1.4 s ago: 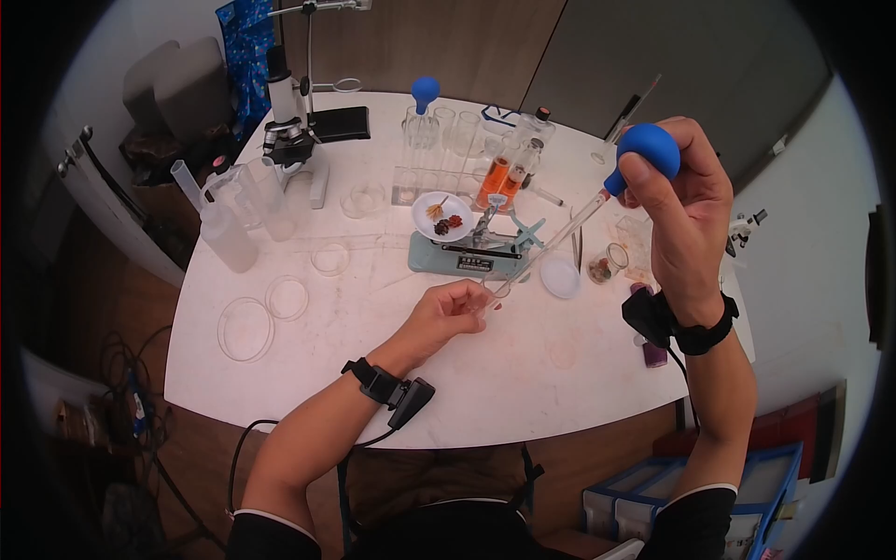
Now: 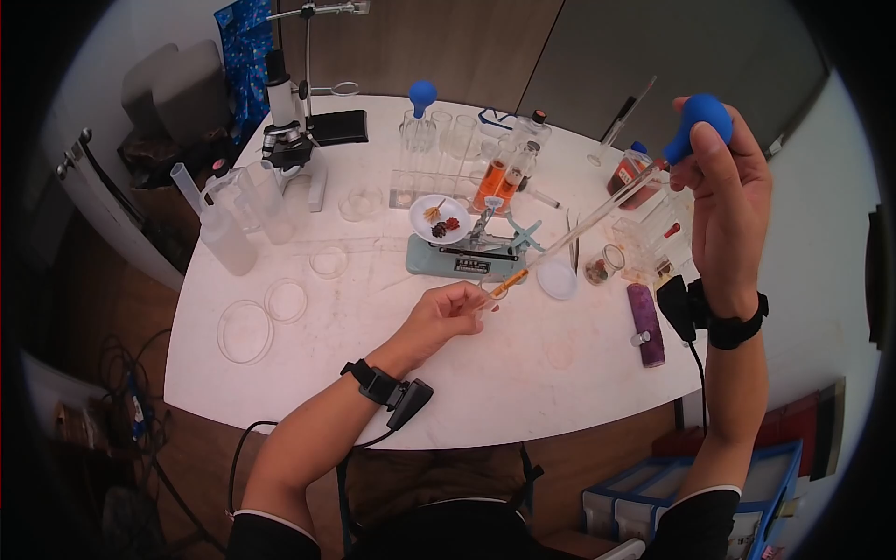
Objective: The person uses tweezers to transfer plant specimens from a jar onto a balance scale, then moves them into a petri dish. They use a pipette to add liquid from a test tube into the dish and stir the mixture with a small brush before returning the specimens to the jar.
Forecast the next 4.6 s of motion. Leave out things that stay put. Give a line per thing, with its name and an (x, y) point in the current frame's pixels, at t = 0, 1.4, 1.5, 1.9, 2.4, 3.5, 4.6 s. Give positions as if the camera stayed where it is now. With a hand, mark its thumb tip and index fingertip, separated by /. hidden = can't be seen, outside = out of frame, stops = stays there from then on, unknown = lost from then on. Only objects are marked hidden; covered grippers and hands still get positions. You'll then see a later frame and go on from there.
long glass pipette with blue bulb: (610, 206) (578, 214) (578, 214) (577, 215) (578, 215) (578, 216) (617, 199)
right hand: (702, 124)/(683, 110) (623, 161)/(629, 152) (623, 161)/(629, 152) (623, 158)/(628, 152) (627, 160)/(624, 150) (635, 156)/(623, 150) (737, 104)/(697, 89)

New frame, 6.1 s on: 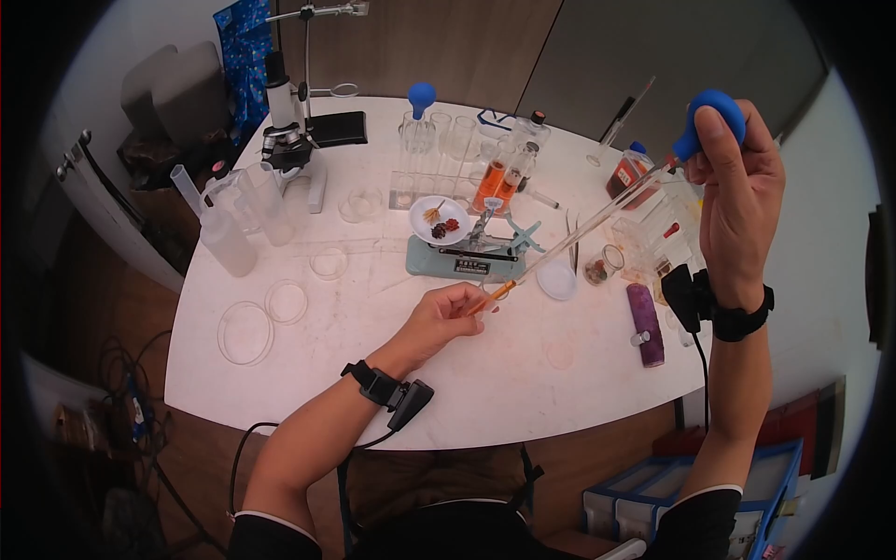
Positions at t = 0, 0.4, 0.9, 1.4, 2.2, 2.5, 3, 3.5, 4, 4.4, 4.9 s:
long glass pipette with blue bulb: (612, 207) (614, 208) (613, 208) (618, 205) (592, 206) (573, 212) stops
right hand: (709, 119)/(698, 119) (709, 121)/(699, 122) (709, 123)/(700, 121) (722, 119)/(702, 107) (681, 110)/(666, 124) (637, 130)/(632, 141) (620, 140)/(618, 146) stops

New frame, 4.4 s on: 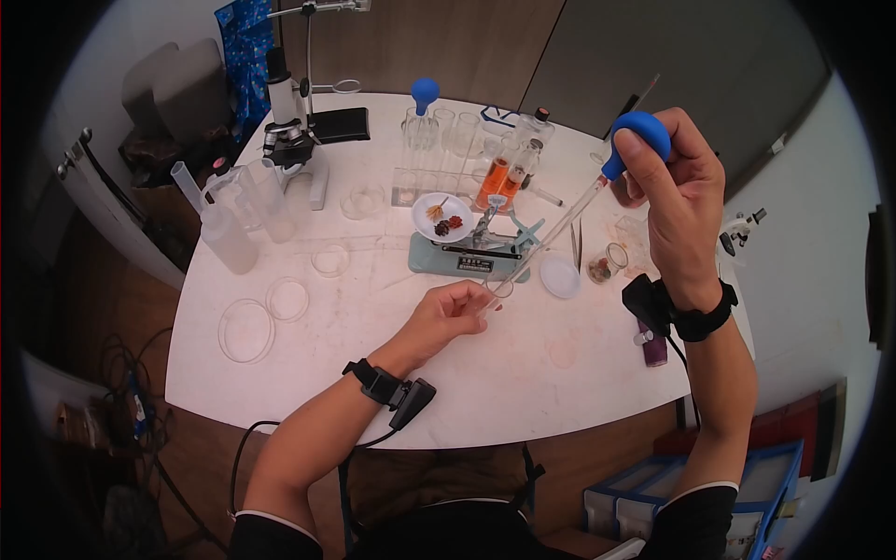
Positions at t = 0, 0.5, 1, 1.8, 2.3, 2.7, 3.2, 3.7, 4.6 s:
long glass pipette with blue bulb: (574, 213) (575, 212) (580, 210) (638, 211) (645, 209) (636, 210) (637, 207) (657, 184) (689, 130)
right hand: (623, 140)/(627, 145) (626, 141)/(628, 147) (633, 139)/(635, 144) (747, 127)/(743, 135) (764, 129)/(747, 122) (744, 129)/(732, 126) (744, 125)/(732, 124) (764, 94)/(745, 97) (787, 29)/(767, 39)

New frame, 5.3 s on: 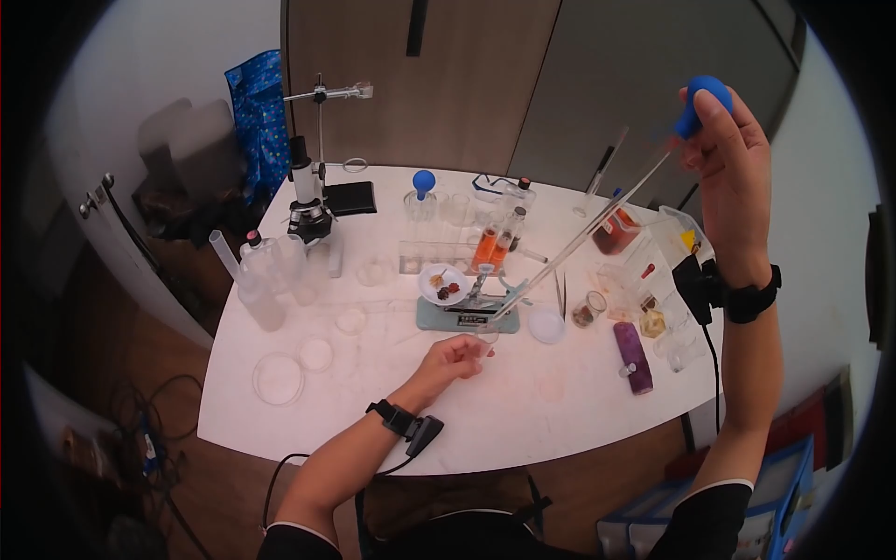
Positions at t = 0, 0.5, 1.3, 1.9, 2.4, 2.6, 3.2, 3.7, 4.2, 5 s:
long glass pipette with blue bulb: (615, 204) (607, 117) (529, 83) (504, 99) (492, 100) (488, 106) (472, 120) (466, 132) (462, 144) (458, 157)
right hand: (704, 97)/(688, 103) (690, 25)/(680, 37) (577, 9)/(581, 21) (544, 15)/(553, 28) (516, 22)/(527, 34) (509, 26)/(521, 38) (488, 38)/(501, 49) (478, 52)/(490, 62) (470, 69)/(484, 75) (461, 88)/(473, 95)

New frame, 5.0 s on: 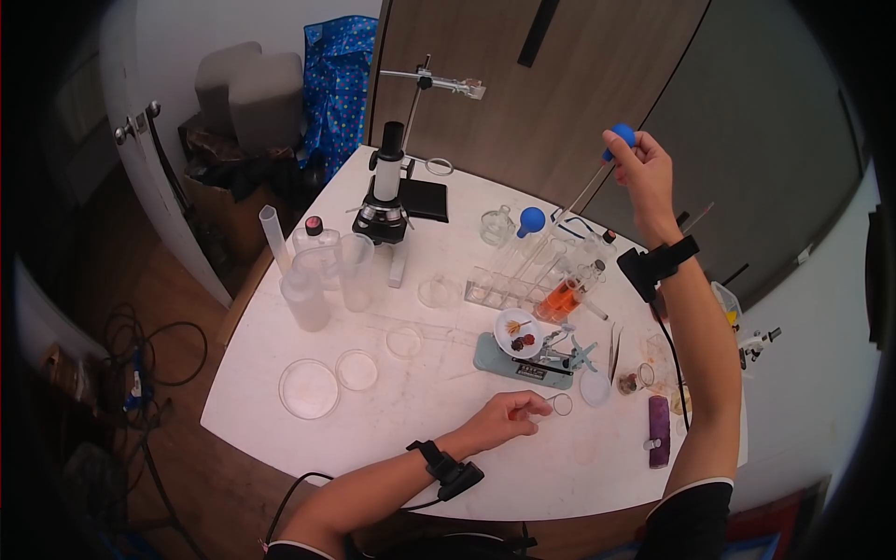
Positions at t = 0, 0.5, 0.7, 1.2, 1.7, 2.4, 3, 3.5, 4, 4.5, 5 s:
long glass pipette with blue bulb: (574, 203) (562, 218) stops
wide glass test tube with orange liquid: (550, 406) (552, 407) (553, 406) (553, 407) (552, 407) (549, 407) (540, 402) (545, 408) (546, 404) (557, 411) (567, 414)
left hand: (534, 429)/(548, 411) (535, 430)/(547, 414) (534, 429)/(546, 414) (533, 430)/(547, 415) (534, 430)/(545, 415) (532, 427)/(546, 413) (536, 428)/(544, 415) (537, 426)/(543, 415) (541, 425)/(550, 409) (532, 420)/(544, 401) (526, 412)/(535, 406)
right hand: (608, 135)/(613, 145) (598, 150)/(603, 159) (595, 155)/(601, 163) (595, 157)/(601, 165) (594, 160)/(599, 167) (704, 256)/(699, 243) (581, 429)/(578, 414) (547, 432)/(548, 404) (542, 424)/(544, 402) (557, 424)/(558, 400) (565, 426)/(566, 407)

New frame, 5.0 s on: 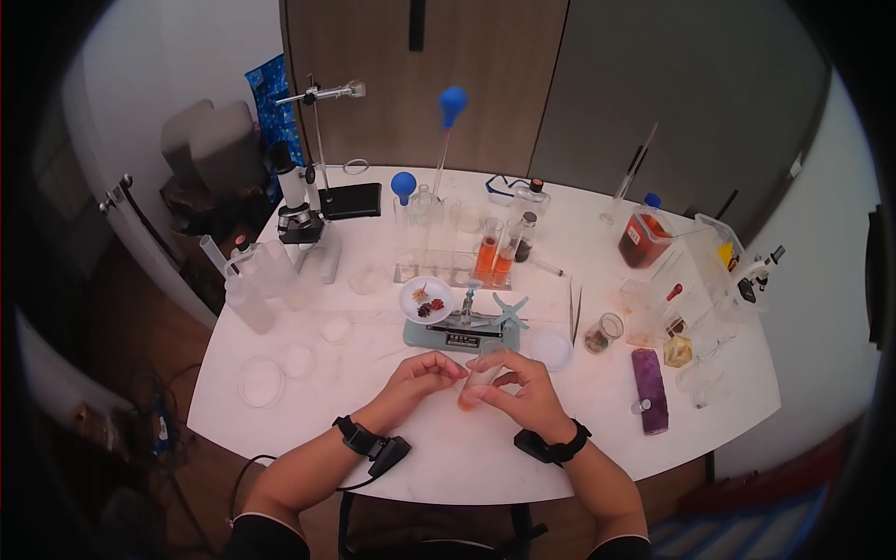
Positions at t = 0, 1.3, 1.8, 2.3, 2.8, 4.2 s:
wide glass test tube with orange liquid: (479, 378) (550, 336) (605, 221) (565, 191) (563, 216) hidden
right hand: (477, 391)/(477, 369) (548, 343)/(547, 326) (603, 214)/(604, 196) (557, 186)/(567, 175) (552, 214)/(563, 201) (546, 244)/(550, 226)

